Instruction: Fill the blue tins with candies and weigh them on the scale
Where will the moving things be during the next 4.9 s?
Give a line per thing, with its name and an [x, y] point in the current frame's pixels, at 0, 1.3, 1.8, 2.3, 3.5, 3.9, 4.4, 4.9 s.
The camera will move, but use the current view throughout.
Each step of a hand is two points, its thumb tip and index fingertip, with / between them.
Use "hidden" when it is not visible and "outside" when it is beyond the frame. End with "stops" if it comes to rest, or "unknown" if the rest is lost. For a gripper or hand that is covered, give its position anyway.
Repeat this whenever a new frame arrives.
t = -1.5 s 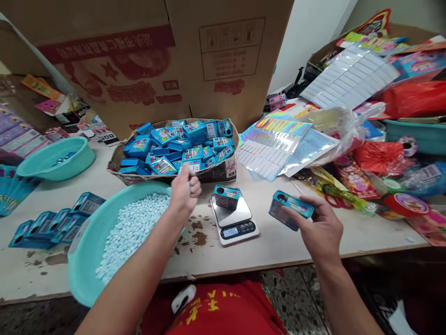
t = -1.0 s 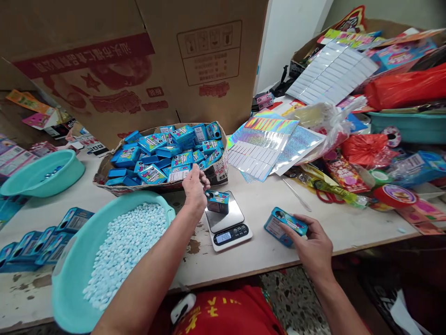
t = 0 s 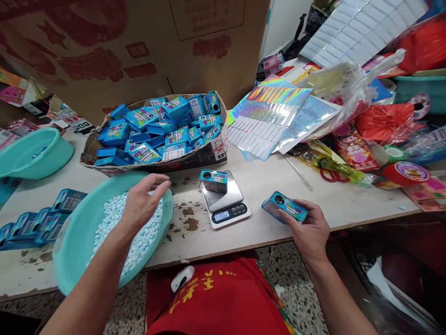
blue candy tin: [214, 181] [147, 167] [81, 215] [26, 255] stops
blue candy tin: [284, 209] hidden [227, 185] [219, 185] stops
blue candy tin: hidden hidden hidden hidden hidden [160, 126] [113, 185] [92, 229]
handful of pale blue candies: hidden hidden hidden hidden [127, 226] [104, 235] [94, 234] [95, 228]
left hand: [170, 184]/[169, 183] [144, 180]/[134, 168] unknown

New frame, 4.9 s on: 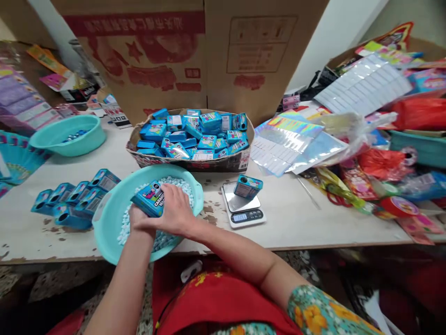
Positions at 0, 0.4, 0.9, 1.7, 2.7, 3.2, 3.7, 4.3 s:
blue candy tin: [150, 199] [180, 182] [162, 195] [160, 194] [172, 183] [168, 189] [158, 195] [158, 191]
handful of pale blue candies: [142, 202] [143, 199] [139, 189] [140, 191] hidden hidden hidden hidden
left hand: [147, 189]/[157, 186] [137, 187]/[146, 186] [125, 167]/[131, 174] [132, 165]/[134, 175] unknown
right hand: [137, 221]/[156, 185] [175, 185]/[180, 178] [153, 205]/[159, 191] [152, 204]/[157, 191] [168, 186]/[173, 173] [163, 192]/[169, 180] [149, 208]/[154, 195] [152, 203]/[156, 190]

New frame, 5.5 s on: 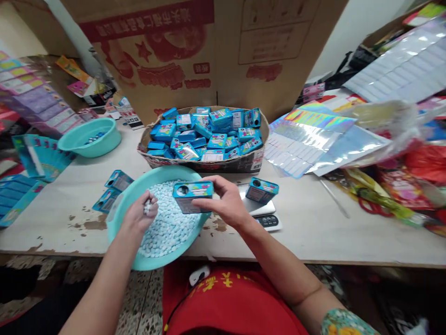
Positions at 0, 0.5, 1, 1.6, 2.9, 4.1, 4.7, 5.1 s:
blue candy tin: [262, 190] [262, 190] [254, 186] [180, 191] [259, 189] stops
blue candy tin: [193, 195] [320, 205] [319, 208] stops
blue candy tin: hidden hidden hidden hidden [209, 149] [185, 190] [166, 202] [163, 201]
left hand: [148, 188]/[147, 195] [165, 188]/[166, 193] [168, 181]/[171, 188] [144, 158]/[155, 176] [212, 156]/[208, 138] [189, 216]/[183, 210] [137, 180]/[137, 184] [134, 175]/[135, 182]
right hand: [196, 204]/[202, 185] [324, 203]/[336, 198] [254, 189]/[260, 180] [175, 202]/[180, 188] [268, 202]/[269, 191] [182, 196]/[188, 185] [163, 210]/[165, 197] [159, 210]/[163, 198]

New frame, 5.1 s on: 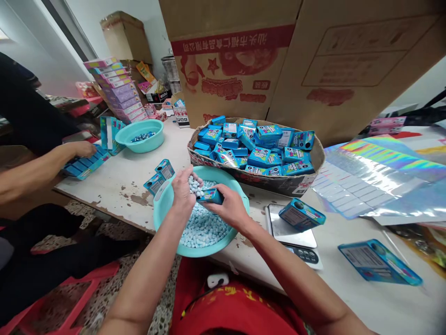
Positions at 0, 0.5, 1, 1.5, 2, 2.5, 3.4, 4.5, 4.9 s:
blue candy tin: [209, 195] [212, 195] [217, 197] [240, 185] [222, 196] [210, 196] [214, 196] [377, 288] [373, 286]
left hand: [194, 166]/[191, 172] [202, 165]/[198, 175] [210, 168]/[208, 176] unknown
right hand: [205, 202]/[209, 192] [207, 203]/[211, 194] [212, 204]/[216, 194] [234, 190]/[239, 178] [219, 200]/[223, 190] [204, 206]/[207, 194] [209, 202]/[212, 192] [371, 289]/[384, 285] [372, 287]/[380, 284]

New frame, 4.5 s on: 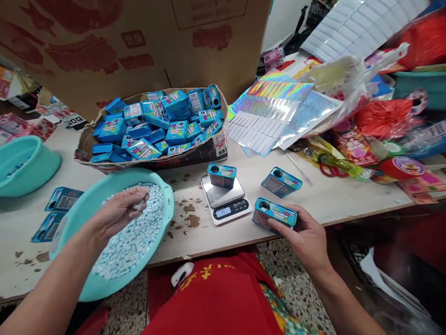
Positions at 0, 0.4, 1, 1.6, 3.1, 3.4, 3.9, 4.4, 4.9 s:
blue candy tin: [222, 175] [222, 175] [222, 175] [222, 175] [215, 171] [36, 187] [29, 211] [21, 239] [21, 239]
blue candy tin: [274, 216] [275, 212] [277, 213] [277, 213] [274, 215] [224, 183] [220, 178] [220, 178] [214, 175]
left hand: [149, 195]/[148, 192] [216, 166]/[212, 168] [214, 170]/[222, 166] [184, 171]/[183, 166] [202, 177]/[205, 161] [4, 195]/outside unknown
right hand: [270, 220]/[279, 209] [274, 215]/[281, 207] [276, 214]/[283, 206] [276, 217]/[284, 207] [264, 217]/[274, 208] [218, 188]/[228, 178] [261, 193]/[266, 180] [274, 204]/[277, 197] [276, 196]/[310, 182]

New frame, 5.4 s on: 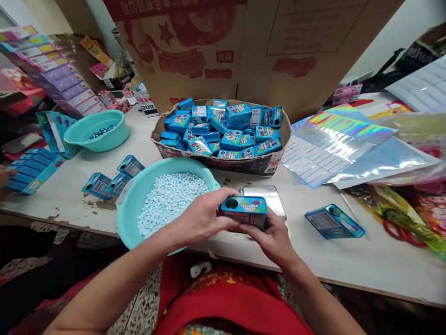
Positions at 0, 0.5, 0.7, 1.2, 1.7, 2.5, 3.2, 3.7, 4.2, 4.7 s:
blue candy tin: [243, 210] [268, 198] [273, 196] stops
handful of pale blue candies: hidden hidden [177, 200] [168, 187] [203, 176] [281, 175] [224, 175] hidden hidden hidden
left hand: [231, 208]/[233, 191] [200, 207]/[195, 212] [185, 185]/[187, 193] [172, 173]/[174, 179] [204, 158]/[209, 168] [288, 148]/[276, 166] [232, 169]/[231, 166] [280, 189]/[281, 187] [272, 185]/[271, 185] [283, 188]/[287, 187]
right hand: [245, 224]/[248, 205] [262, 205]/[267, 198] [268, 201]/[273, 194] [308, 220]/[313, 209] [310, 235]/[311, 228] [314, 243]/[315, 236] [322, 244]/[323, 236] [322, 245]/[322, 238] [316, 239]/[316, 233] [320, 242]/[320, 236]

